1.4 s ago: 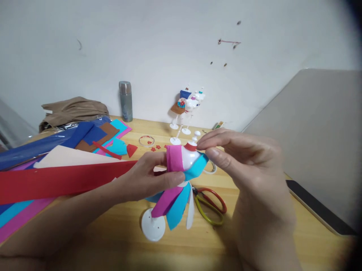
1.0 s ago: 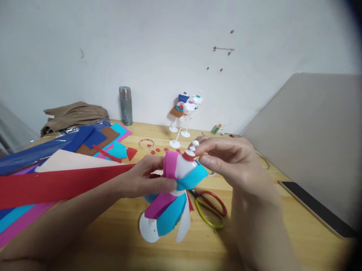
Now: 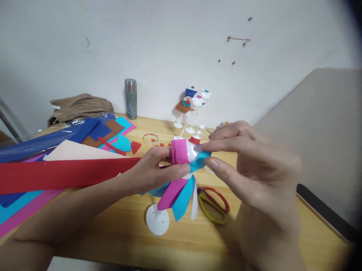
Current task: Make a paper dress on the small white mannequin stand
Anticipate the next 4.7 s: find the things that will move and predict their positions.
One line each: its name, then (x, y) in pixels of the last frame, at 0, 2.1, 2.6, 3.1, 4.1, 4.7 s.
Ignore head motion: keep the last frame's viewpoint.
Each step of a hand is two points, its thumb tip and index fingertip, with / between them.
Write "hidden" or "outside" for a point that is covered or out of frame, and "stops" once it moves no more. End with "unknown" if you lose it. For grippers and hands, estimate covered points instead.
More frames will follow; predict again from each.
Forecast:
white mannequin stand with pink, blue and red paper dress: (182, 173) hidden (167, 193) stops
roll of white tape: (210, 168) (210, 168) (208, 165) (202, 161) (200, 153) (200, 170)
right hand: (203, 158)/(203, 153) (203, 151)/(205, 156) (213, 175)/(209, 171) (208, 169)/(211, 168) (200, 157)/(207, 158) (197, 159)/(197, 155)

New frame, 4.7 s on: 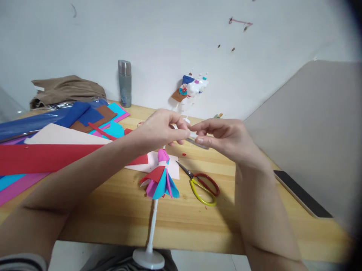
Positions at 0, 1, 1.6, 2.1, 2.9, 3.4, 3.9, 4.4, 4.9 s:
roll of white tape: (196, 139) (191, 118) (198, 116) (206, 128) (202, 119) (194, 101) (205, 112) stops
scissors with red and yellow handles: (199, 184) (199, 184) (204, 180) (261, 132) (238, 129) (208, 157) (204, 156) (203, 155) (198, 156)
left hand: (186, 136)/(183, 138) (180, 112)/(179, 113) (184, 112)/(180, 113) (193, 122)/(191, 127) (191, 120)/(184, 125) (184, 109)/(183, 111) (194, 119)/(189, 124) stops
right hand: (192, 140)/(192, 136) (212, 157)/(211, 156) (204, 184)/(203, 170) (220, 138)/(244, 128) (221, 129)/(235, 125) (209, 158)/(188, 153) (202, 150)/(183, 150) (201, 149)/(185, 151) (192, 146)/(183, 151)

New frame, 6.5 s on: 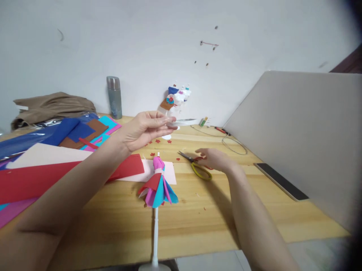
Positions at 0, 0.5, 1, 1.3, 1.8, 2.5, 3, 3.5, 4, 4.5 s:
white mannequin stand with pink, blue and red paper dress: (158, 184) (158, 184) (158, 184) (158, 184) (158, 184) (158, 184) (158, 184) (159, 187) (156, 201) (163, 212)
roll of white tape: (182, 122) (202, 143) (198, 154) stops
small piece of tape: hidden hidden hidden (188, 149) (188, 154) (182, 158) (181, 155) (179, 153) (179, 155) hidden
left hand: (171, 121)/(166, 123) (180, 138)/(176, 140) (188, 151)/(178, 151) (190, 155)/(181, 155) (192, 156)/(183, 156) (181, 158)/(182, 136) (161, 147)/(160, 146) (161, 154)/(157, 155) (158, 162)/(158, 163) (163, 151)/(167, 154)
right hand: (197, 160)/(192, 150) (200, 146)/(200, 143) (193, 146)/(192, 147) (192, 152)/(191, 150) (187, 152)/(194, 159) (183, 158)/(190, 163) (187, 143)/(195, 152) (179, 147)/(186, 154) (180, 146)/(187, 153) (182, 148)/(191, 153)

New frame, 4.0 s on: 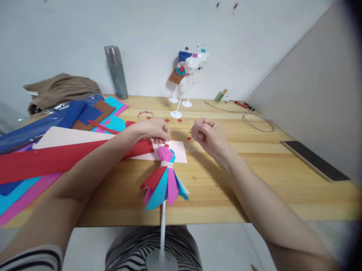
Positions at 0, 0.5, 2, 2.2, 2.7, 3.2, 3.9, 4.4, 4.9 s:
white mannequin stand with pink, blue and red paper dress: (166, 178) (172, 189) hidden hidden (186, 125) (177, 119) (177, 109) (177, 108) (173, 117)
small piece of tape: (189, 132) hidden hidden hidden hidden (194, 119) (198, 107) (212, 112) (205, 127)
left hand: (166, 140)/(167, 142) (172, 128)/(176, 131) (158, 61)/(148, 72) (157, 64)/(150, 70) (173, 72)/(159, 86) (158, 72)/(149, 75) (167, 64)/(153, 75) (207, 61)/(197, 70) (208, 69)/(201, 75)
right hand: (191, 122)/(199, 130) (194, 124)/(204, 130) (193, 98)/(204, 113) (191, 103)/(200, 116) (206, 118)/(222, 127) (197, 119)/(209, 130) (201, 105)/(211, 116) (223, 103)/(222, 109) (207, 127)/(209, 126)

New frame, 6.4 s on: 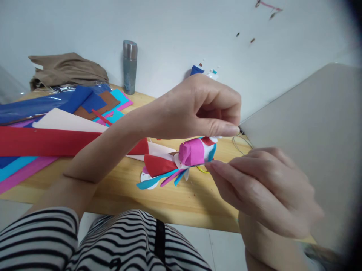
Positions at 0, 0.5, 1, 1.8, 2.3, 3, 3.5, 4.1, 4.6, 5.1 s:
white mannequin stand with pink, blue and red paper dress: (178, 161) (178, 163) (178, 160) (175, 166) (185, 155) (180, 161) (179, 161) (175, 161) (170, 161) (167, 158)
small piece of tape: hidden hidden (207, 177) (192, 179) (190, 184) (201, 178) (201, 176) hidden hidden hidden
left hand: (234, 130)/(218, 130) (236, 130)/(222, 135) (235, 124)/(218, 131) (214, 167)/(229, 145) (195, 151)/(232, 135) (195, 162)/(236, 148) (197, 164)/(228, 146) (194, 158)/(226, 140) (189, 163)/(222, 147) (184, 162)/(201, 153)

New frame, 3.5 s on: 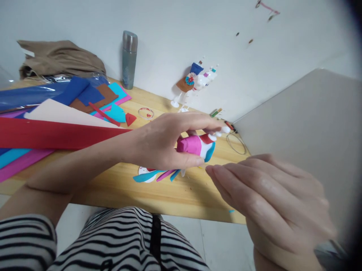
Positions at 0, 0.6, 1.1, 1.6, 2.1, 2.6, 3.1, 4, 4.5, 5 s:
white mannequin stand with pink, blue and red paper dress: (182, 152) (178, 153) (174, 152) (171, 150) (174, 152) (173, 151) (174, 150) (176, 150) (174, 150) (172, 154)
small piece of tape: (202, 166) hidden hidden hidden hidden hidden (196, 184) (207, 169) (213, 160) (215, 146)
left hand: (199, 154)/(230, 137) (197, 150)/(228, 132) (192, 154)/(224, 139) (187, 153)/(203, 145) (190, 158)/(209, 146) (191, 154)/(201, 147) (192, 155)/(210, 146) (190, 151)/(210, 146) (195, 153)/(207, 146) (197, 128)/(206, 117)
right hand: (215, 172)/(212, 181) (221, 171)/(220, 182) (211, 160)/(196, 157) (209, 151)/(202, 160) (215, 156)/(213, 175) (209, 160)/(210, 175) (205, 173)/(200, 173) unknown

